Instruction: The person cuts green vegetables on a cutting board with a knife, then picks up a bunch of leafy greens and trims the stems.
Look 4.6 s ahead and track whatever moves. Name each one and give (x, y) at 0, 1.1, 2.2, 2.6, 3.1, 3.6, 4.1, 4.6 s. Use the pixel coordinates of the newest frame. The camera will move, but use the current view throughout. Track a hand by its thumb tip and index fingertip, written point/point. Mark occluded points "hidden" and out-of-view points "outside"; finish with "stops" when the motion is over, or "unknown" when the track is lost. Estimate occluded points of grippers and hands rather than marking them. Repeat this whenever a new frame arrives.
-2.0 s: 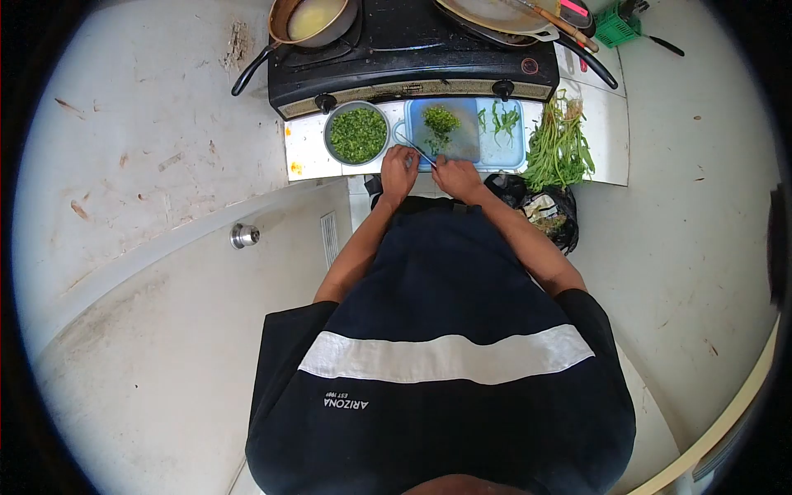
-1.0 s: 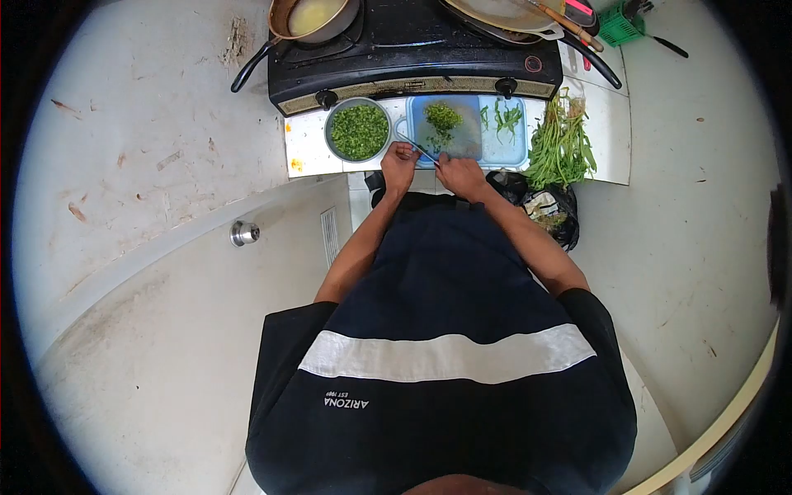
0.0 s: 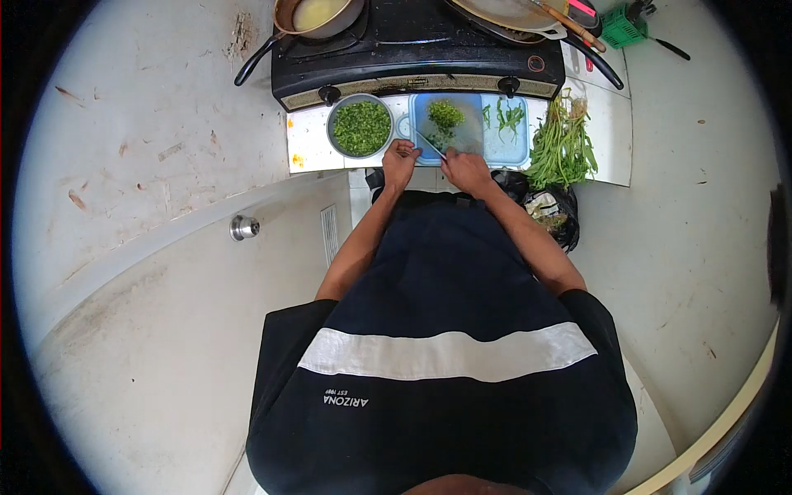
red-handled kitchen knife: (437, 151) (439, 139) (457, 145) (457, 135) (461, 133) (477, 138) (512, 171) (537, 180)
left hand: (419, 147)/(411, 144) (430, 150)/(434, 130) (416, 159)/(410, 130) (431, 148)/(435, 122) (433, 141)/(434, 114) (432, 130)/(432, 108) (489, 124)/(497, 116) (517, 128)/(527, 128)
right hand: (442, 159)/(453, 156) (451, 154)/(461, 145) (472, 156)/(479, 146) (469, 142)/(475, 131) (473, 144)/(481, 135) (485, 151)/(495, 147) (528, 172)/(532, 178) (535, 188)/(535, 195)

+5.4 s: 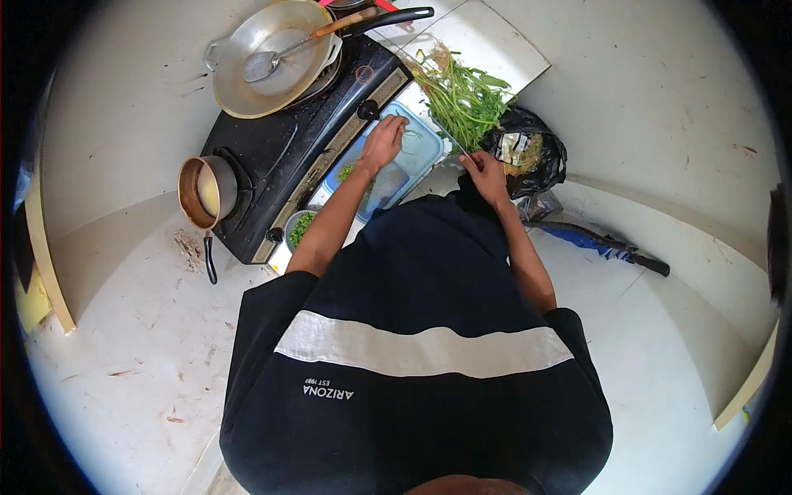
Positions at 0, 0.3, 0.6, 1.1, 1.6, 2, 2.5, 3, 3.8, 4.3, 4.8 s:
red-handled kitchen knife: (459, 146) (455, 146) (444, 133) (422, 108) (421, 108) (426, 96) (419, 89) (382, 108) (357, 142) (350, 147) (351, 159)
leafy green sprig: (406, 126) (402, 125) (401, 125) (401, 126) (402, 134) (403, 137) (404, 140) (392, 150) (373, 178) (373, 183) (377, 192)
left hand: (404, 127)/(407, 121) (399, 126)/(404, 125) (399, 128)/(405, 126) (400, 131)/(406, 127) (408, 135)/(414, 125) (406, 130)/(408, 125) (400, 133)/(405, 132) (383, 155)/(388, 153) (364, 190)/(368, 189) (364, 195)/(367, 193) (368, 201)/(370, 200)
right hand: (462, 155)/(471, 160) (459, 155)/(470, 159) (448, 146)/(460, 152) (413, 133)/(421, 129) (418, 136)/(425, 125) (420, 124)/(428, 116) (413, 120)/(422, 112) (388, 138)/(393, 127) (365, 170)/(368, 160) (364, 178)/(363, 166) (367, 187)/(365, 174)

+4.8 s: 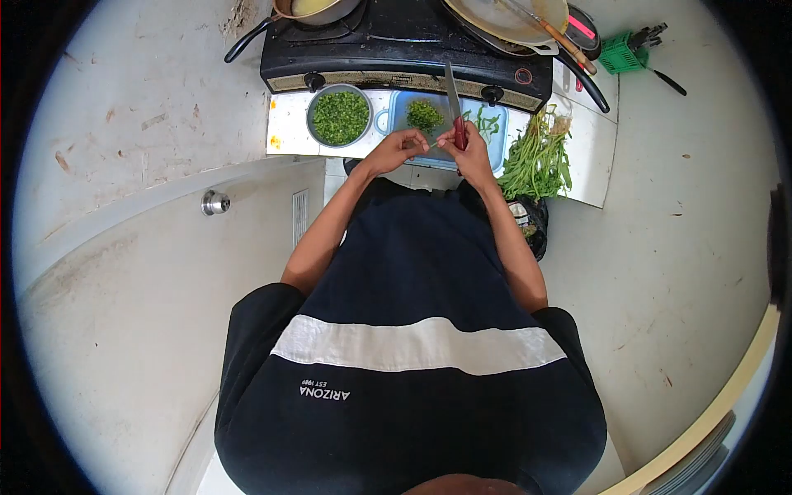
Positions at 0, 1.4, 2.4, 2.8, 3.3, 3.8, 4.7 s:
red-handled kitchen knife: (455, 109) (422, 154) (420, 151) (415, 149) (420, 150) (427, 147) (419, 150)
leafy green sprig: (431, 146) (401, 138) (400, 136) (399, 139) (398, 138) (399, 139) hidden
left hand: (427, 145)/(428, 146) (398, 143)/(401, 135) (398, 141)/(400, 135) stops
right hand: (441, 137)/(449, 128) (430, 169)/(442, 167) (427, 167)/(441, 164) (422, 162)/(434, 159) (429, 165)/(441, 162) (432, 162)/(444, 160) (425, 165)/(437, 162)

